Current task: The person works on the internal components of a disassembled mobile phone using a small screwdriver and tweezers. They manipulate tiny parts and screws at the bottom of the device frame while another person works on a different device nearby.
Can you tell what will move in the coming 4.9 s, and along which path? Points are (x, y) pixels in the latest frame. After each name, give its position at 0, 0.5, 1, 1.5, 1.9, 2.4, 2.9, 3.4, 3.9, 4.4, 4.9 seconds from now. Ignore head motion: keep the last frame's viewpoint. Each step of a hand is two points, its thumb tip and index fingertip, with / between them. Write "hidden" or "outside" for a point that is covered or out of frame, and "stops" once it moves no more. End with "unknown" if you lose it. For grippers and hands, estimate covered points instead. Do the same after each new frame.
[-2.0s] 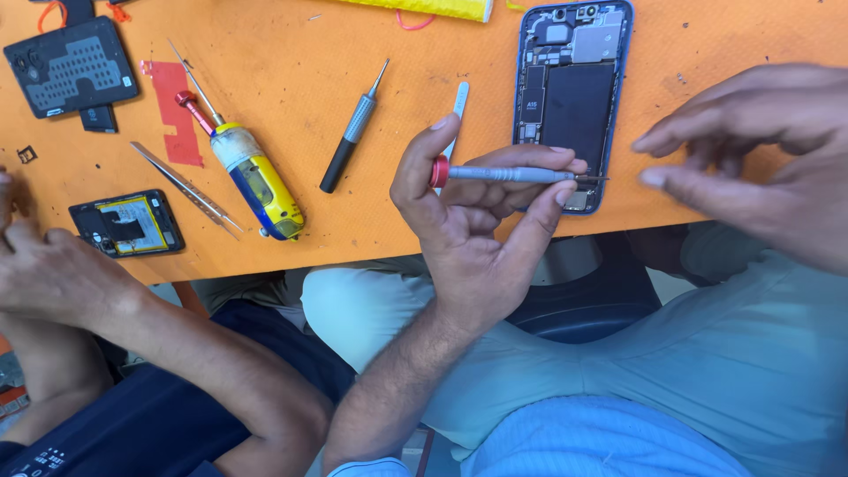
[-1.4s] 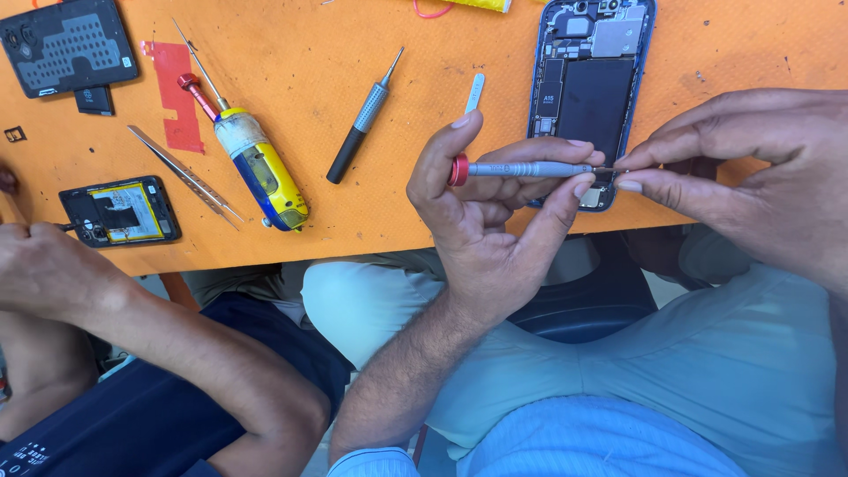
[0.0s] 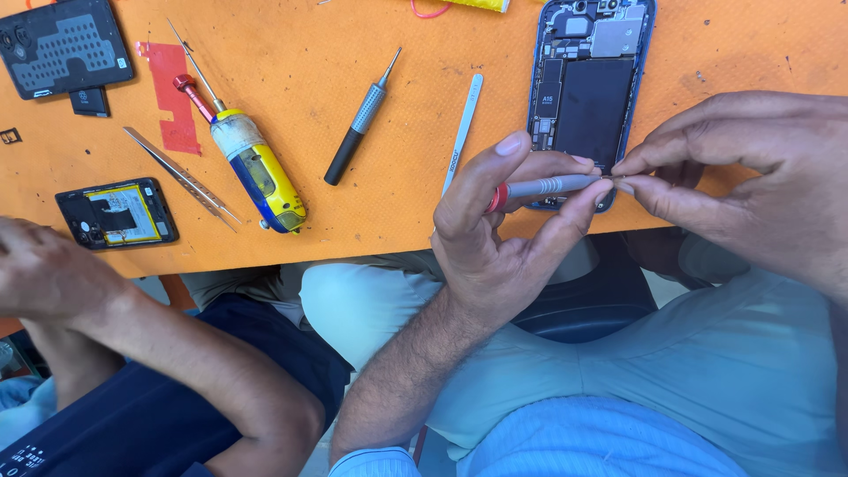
grey precision screwdriver with red cap: (546, 187) (546, 186) (557, 193) (586, 197) (589, 201) (611, 198) hidden hidden hidden (607, 205) (610, 178)
left hand: (594, 194)/(515, 144) (594, 194)/(515, 143) (599, 196)/(531, 142) (604, 200)/(579, 156) (609, 207)/(587, 161) (619, 203)/(605, 161) (619, 209)/(630, 166) (624, 263)/(704, 254) (616, 247)/(698, 209) (639, 247)/(714, 214) (624, 201)/(658, 143)
right hand: (636, 181)/(628, 157) (635, 182)/(628, 158) (648, 174)/(633, 142) (655, 256)/(626, 228) (639, 265)/(615, 209) (654, 273)/(608, 217) (654, 273)/(608, 221) (656, 270)/(664, 264) (660, 265)/(642, 241) (659, 263)/(649, 242) (654, 265)/(615, 213)

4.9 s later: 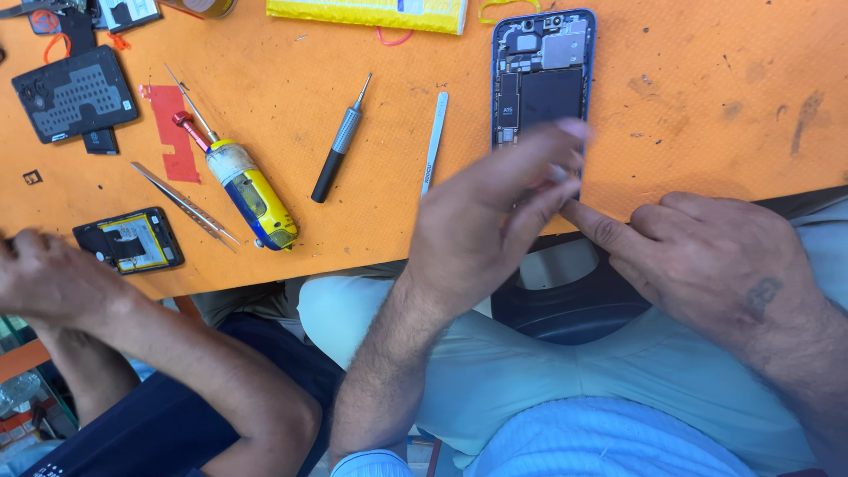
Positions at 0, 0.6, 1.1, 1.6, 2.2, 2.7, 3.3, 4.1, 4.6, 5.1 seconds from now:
grey precision screwdriver with red cap: (558, 172) (584, 45) (559, 45) (477, 159) (490, 169) (492, 172) (498, 179) (490, 204) (495, 207) (517, 213)
left hand: (577, 193)/(591, 137) (610, 75)/(556, 7) (590, 72)/(522, 9) (502, 171)/(420, 118) (517, 183)/(446, 132) (521, 185)/(447, 136) (528, 194)/(458, 145) (509, 208)/(463, 173) (516, 209)/(470, 173) (534, 209)/(500, 177)
right hand: (627, 256)/(585, 208) (623, 256)/(580, 215) (615, 256)/(573, 208) (599, 209)/(612, 163) (597, 193)/(597, 173) (599, 193)/(600, 173) (599, 195)/(600, 176) (590, 235)/(560, 207) (592, 225)/(561, 199) (595, 219)/(566, 194)

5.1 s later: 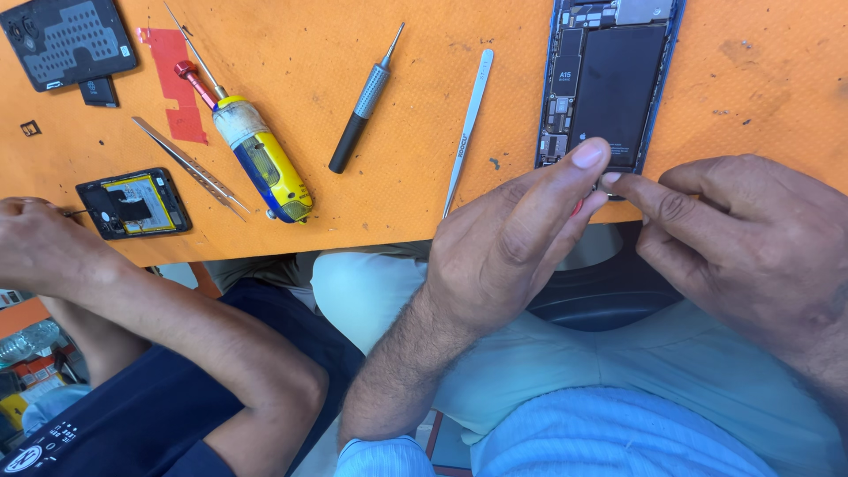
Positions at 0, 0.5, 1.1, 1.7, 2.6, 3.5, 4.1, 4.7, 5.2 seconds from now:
grey precision screwdriver with red cap: (580, 204) (608, 207) (610, 213) (612, 219) (437, 151) (457, 142) (528, 199) (541, 209) (526, 180)
left hand: (593, 199)/(575, 163) (608, 235)/(654, 224) (619, 224)/(633, 186) (609, 241)/(658, 246) (479, 151)/(376, 124) (487, 143)/(426, 108) (577, 204)/(470, 157) (591, 217)/(486, 181) (571, 201)/(469, 146)
right hand: (653, 212)/(626, 181) (633, 217)/(638, 196) (633, 229)/(638, 198) (621, 218)/(644, 208) (771, 72)/(767, 59) (725, 146)/(726, 137) (658, 184)/(710, 118) (654, 199)/(697, 130) (654, 198)/(725, 81)

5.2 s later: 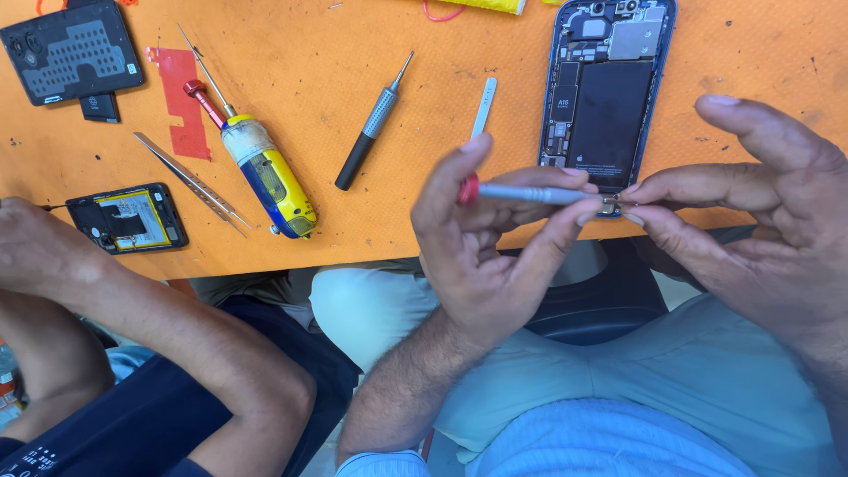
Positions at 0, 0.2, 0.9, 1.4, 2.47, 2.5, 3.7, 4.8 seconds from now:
grey precision screwdriver with red cap: (537, 195) (525, 178) (505, 190) (504, 191) (521, 204) (521, 204) hidden (582, 220)
left hand: (577, 215)/(485, 162) (560, 198)/(464, 130) (540, 205)/(473, 153) (539, 204)/(474, 154) (555, 212)/(506, 169) (555, 211)/(506, 170) (584, 242)/(611, 223) (578, 251)/(615, 240)
right hand: (651, 213)/(717, 106) (647, 214)/(720, 92) (620, 209)/(623, 192) (618, 208)/(620, 194) (621, 211)/(623, 195) (622, 211)/(623, 195) (621, 211)/(624, 191) (617, 217)/(617, 198)

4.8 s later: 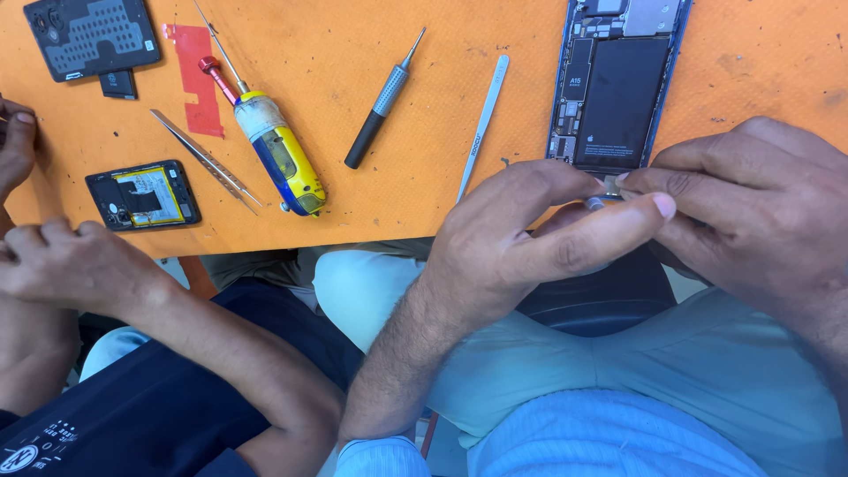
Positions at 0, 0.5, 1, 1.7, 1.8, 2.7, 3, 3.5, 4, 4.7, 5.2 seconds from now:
grey precision screwdriver with red cap: (599, 203) (425, 150) (458, 139) (445, 141) (446, 137) (462, 142) stops
left hand: (592, 236)/(634, 223) (451, 159)/(359, 79) (490, 158)/(422, 83) (483, 157)/(412, 96) (481, 157)/(408, 97) (492, 165)/(425, 105) (492, 164)/(424, 103) (488, 171)/(424, 110) (489, 166)/(419, 89) (487, 168)/(420, 94) (486, 168)/(422, 111)
right hand: (633, 203)/(635, 183) (630, 193)/(626, 185) (592, 204)/(573, 180) (615, 207)/(570, 181) (614, 208)/(571, 180) (595, 208)/(570, 177) (594, 202)/(569, 172) (733, 180)/(741, 160) (745, 135)/(757, 121) (740, 140)/(742, 124) (744, 142)/(747, 127)

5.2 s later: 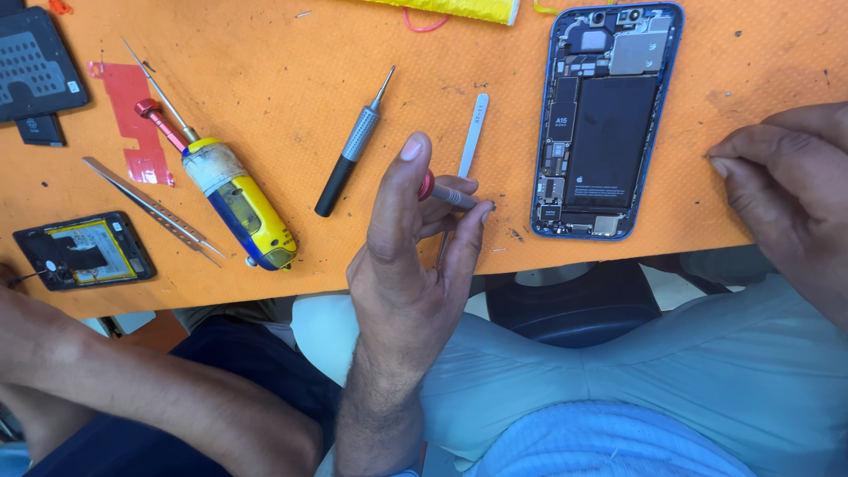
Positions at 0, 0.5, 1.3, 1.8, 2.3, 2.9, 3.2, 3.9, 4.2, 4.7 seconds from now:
grey precision screwdriver with red cap: (452, 196) (446, 198) (545, 252) (563, 257) (605, 267) (526, 223) (533, 217) (538, 217) (539, 217) (550, 221)
left hand: (478, 213)/(412, 171) (477, 210)/(401, 173) (591, 261)/(486, 231) (606, 268)/(519, 242) (634, 271)/(592, 268) (546, 225)/(494, 210) (547, 216)/(507, 201) (553, 217)/(516, 202) (550, 217)/(513, 202) (557, 245)/(562, 224)
right hand: (730, 169)/(732, 155) (752, 170)/(761, 173) (623, 247)/(640, 223) (631, 242)/(638, 220) (625, 243)/(641, 225) (630, 245)/(621, 223) (638, 245)/(612, 224) (610, 242)/(576, 215) (613, 244)/(577, 216) (609, 246)/(582, 218)

